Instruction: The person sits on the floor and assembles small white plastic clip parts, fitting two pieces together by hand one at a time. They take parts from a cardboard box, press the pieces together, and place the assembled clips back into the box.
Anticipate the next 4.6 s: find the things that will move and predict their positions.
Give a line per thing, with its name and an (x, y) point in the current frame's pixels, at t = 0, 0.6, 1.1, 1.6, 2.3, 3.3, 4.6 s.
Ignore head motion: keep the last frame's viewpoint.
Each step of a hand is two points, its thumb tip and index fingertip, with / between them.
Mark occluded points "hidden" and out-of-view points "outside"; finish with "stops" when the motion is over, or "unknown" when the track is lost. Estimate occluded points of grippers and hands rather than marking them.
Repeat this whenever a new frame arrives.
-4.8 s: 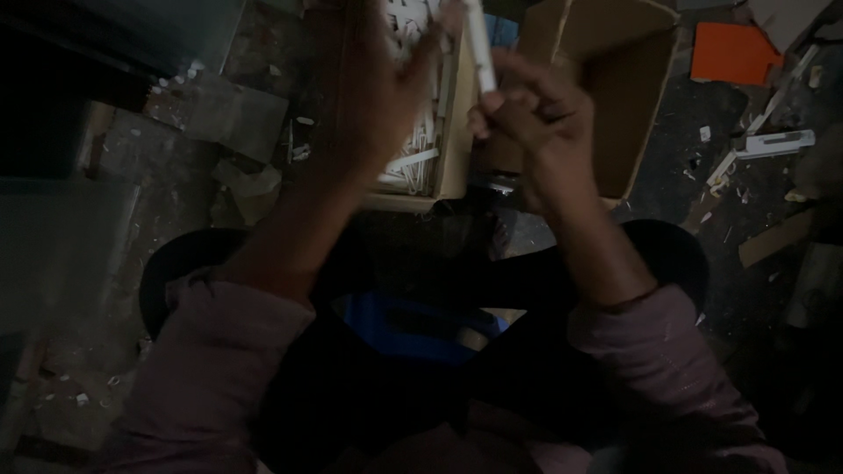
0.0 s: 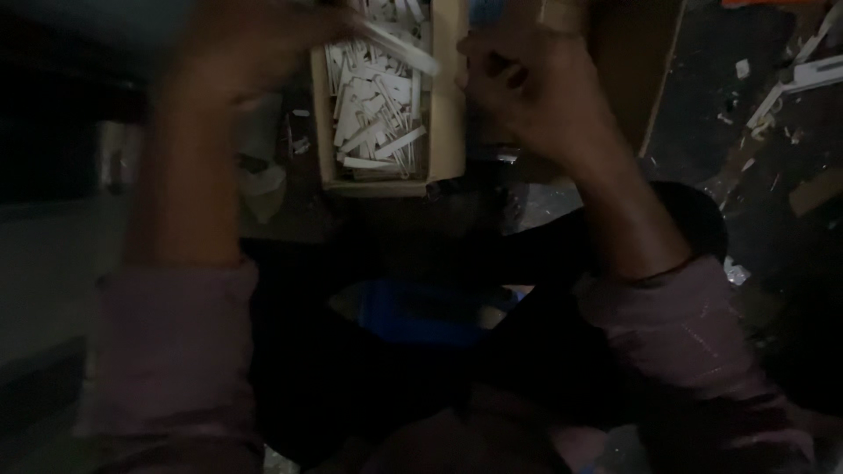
white plastic clip strip with pegs: (398, 46) (466, 42) (465, 41) (471, 40) (475, 39) (465, 43) (456, 6)
white plastic clip channel piece: hidden (381, 13) (432, 21) (443, 32) (449, 36) (457, 41) (449, 7)
left hand: (369, 30)/(364, 9) outside/(402, 5) (427, 28)/(423, 3) (451, 41)/(435, 2) (457, 46)/(442, 5) (463, 43)/(455, 37) outside
right hand: (466, 80)/(470, 51) (479, 57)/(474, 50) (476, 56)/(473, 54) (476, 55)/(477, 56) (481, 51)/(480, 53) (469, 67)/(479, 61) (491, 45)/(476, 33)

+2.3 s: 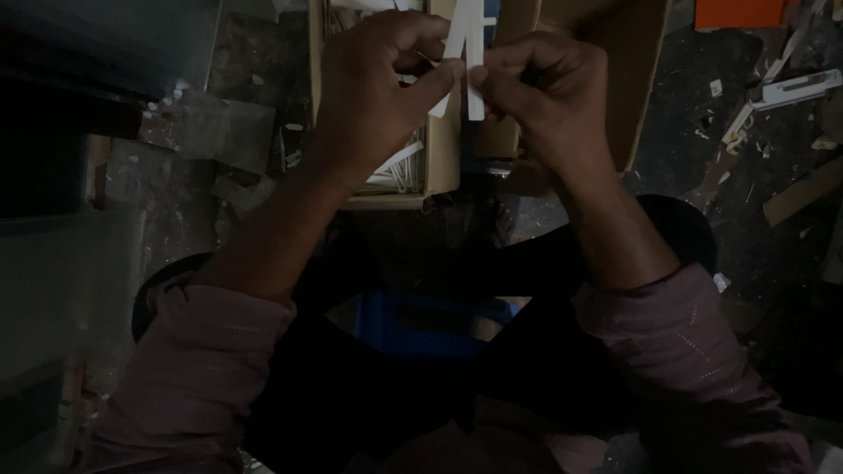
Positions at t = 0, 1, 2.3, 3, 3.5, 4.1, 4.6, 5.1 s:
white plastic clip strip with pegs: (476, 59) (466, 63) (459, 29) (468, 28) (497, 30) (539, 66) (562, 86) hidden
white plastic clip channel piece: (450, 57) (458, 61) (453, 30) (462, 28) (492, 31) (535, 67) (559, 87) hidden
left hand: (458, 66)/(444, 27) (464, 64)/(456, 58) outside outside/(407, 34) (411, 23)/(418, 17) (382, 32)/(373, 52) (388, 78)/(375, 61) (426, 144)/(416, 111)
right hand: (482, 71)/(481, 73) (469, 86)/(479, 81) (492, 66)/(477, 54) (501, 58)/(489, 68) (523, 51)/(504, 39) (565, 34)/(573, 31) (614, 59)/(615, 55) (533, 104)/(549, 78)

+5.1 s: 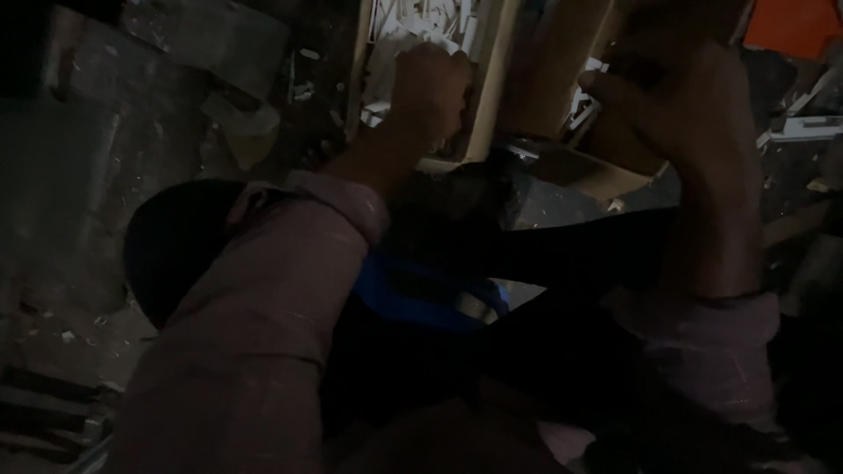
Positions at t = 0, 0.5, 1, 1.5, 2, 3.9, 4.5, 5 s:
left hand: (453, 104)/(451, 66) (451, 75)/(461, 44) (432, 39)/(436, 20) (420, 27)/(417, 11) unknown
right hand: (597, 84)/(620, 60) (594, 86)/(620, 50) (595, 84)/(621, 50) (583, 86)/(608, 53) (566, 91)/(592, 53) (471, 159)/(486, 95) (457, 181)/(460, 124) (457, 183)/(458, 121)

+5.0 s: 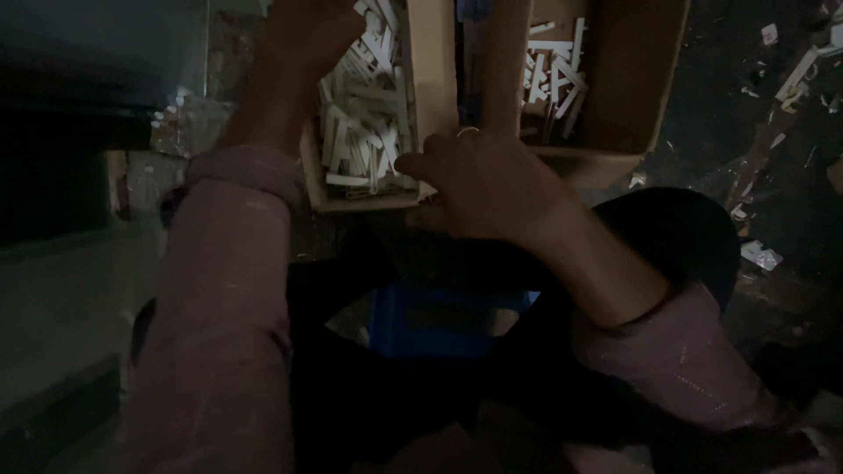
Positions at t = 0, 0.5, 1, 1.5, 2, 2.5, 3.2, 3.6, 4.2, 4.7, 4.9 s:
white plastic clip strip with pegs: hidden hidden hidden (421, 47) (468, 29) (436, 40) (461, 36) (463, 40) (441, 50) (446, 49) (450, 51)
white plastic clip channel piece: hidden hidden hidden (393, 39) (372, 5) (422, 53) (433, 37) (424, 48) (410, 38) (415, 44) (424, 51)
left hand: (360, 10)/outside (325, 50)/(338, 45) (339, 79)/(337, 84) (374, 48)/(367, 48) (373, 34)/(360, 24) (452, 88)/(419, 71) (403, 42)/(418, 16) (405, 48)/(414, 44) (414, 54)/(389, 12) (432, 68)/(406, 26) (441, 72)/(416, 20)
right hand: (414, 223)/(404, 164) (425, 166)/(425, 109) (428, 150)/(434, 93) (435, 63)/(436, 36) (474, 39)/outside (449, 66)/(440, 72) (466, 50)/(438, 49) (468, 52)/(441, 40) (448, 69)/(442, 56) (448, 68)/(446, 57) (450, 69)/(451, 57)

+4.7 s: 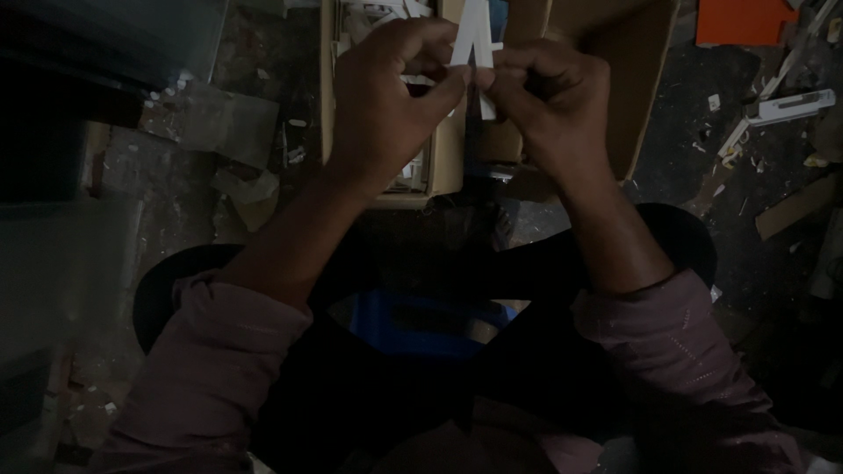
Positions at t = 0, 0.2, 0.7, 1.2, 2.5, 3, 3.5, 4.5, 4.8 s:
white plastic clip strip with pegs: (485, 59) (487, 61) (482, 70) (460, 40) (482, 47) (562, 93) hidden hidden hidden
white plastic clip channel piece: (461, 50) (469, 56) (473, 68) (455, 40) (477, 49) (559, 93) hidden hidden hidden
left hand: (471, 73)/(456, 33) (480, 77)/(468, 29) (480, 80)/(471, 56) (435, 39)/(444, 21) (407, 25)/(418, 6) unknown
right hand: (485, 75)/(483, 66) (486, 77)/(487, 67) (484, 86)/(491, 83) (488, 83)/(469, 35) (514, 70)/(497, 55) (599, 90)/(605, 74) (497, 154)/(511, 139) (475, 184)/(489, 138) (470, 187)/(479, 137)

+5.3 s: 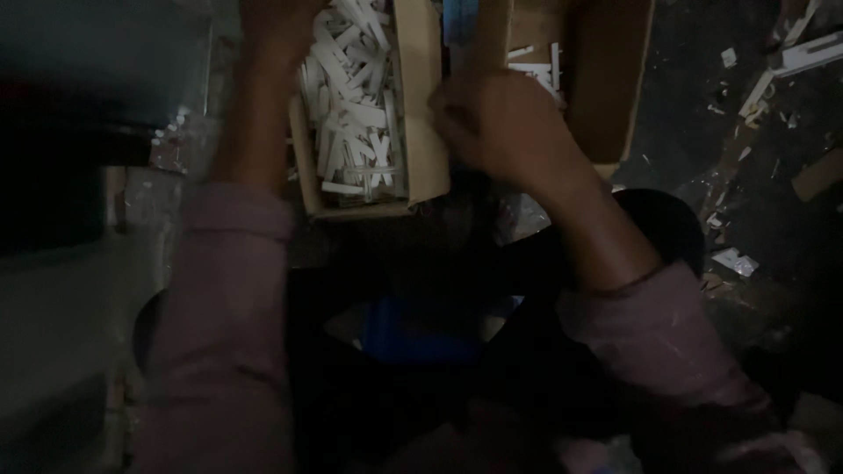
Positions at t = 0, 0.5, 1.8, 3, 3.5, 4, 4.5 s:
white plastic clip strip with pegs: hidden (399, 75) (408, 77) (380, 74) (385, 63) (386, 67) (396, 68)
white plastic clip channel piece: hidden (318, 57) (386, 88) (375, 74) (381, 64) (381, 68) (389, 71)
right hand: (437, 124)/(440, 100) (413, 97)/(414, 93) (425, 105)/(416, 75) (419, 119)/(398, 71) (424, 114)/(408, 77) (426, 115)/(410, 83) (430, 110)/(416, 79)

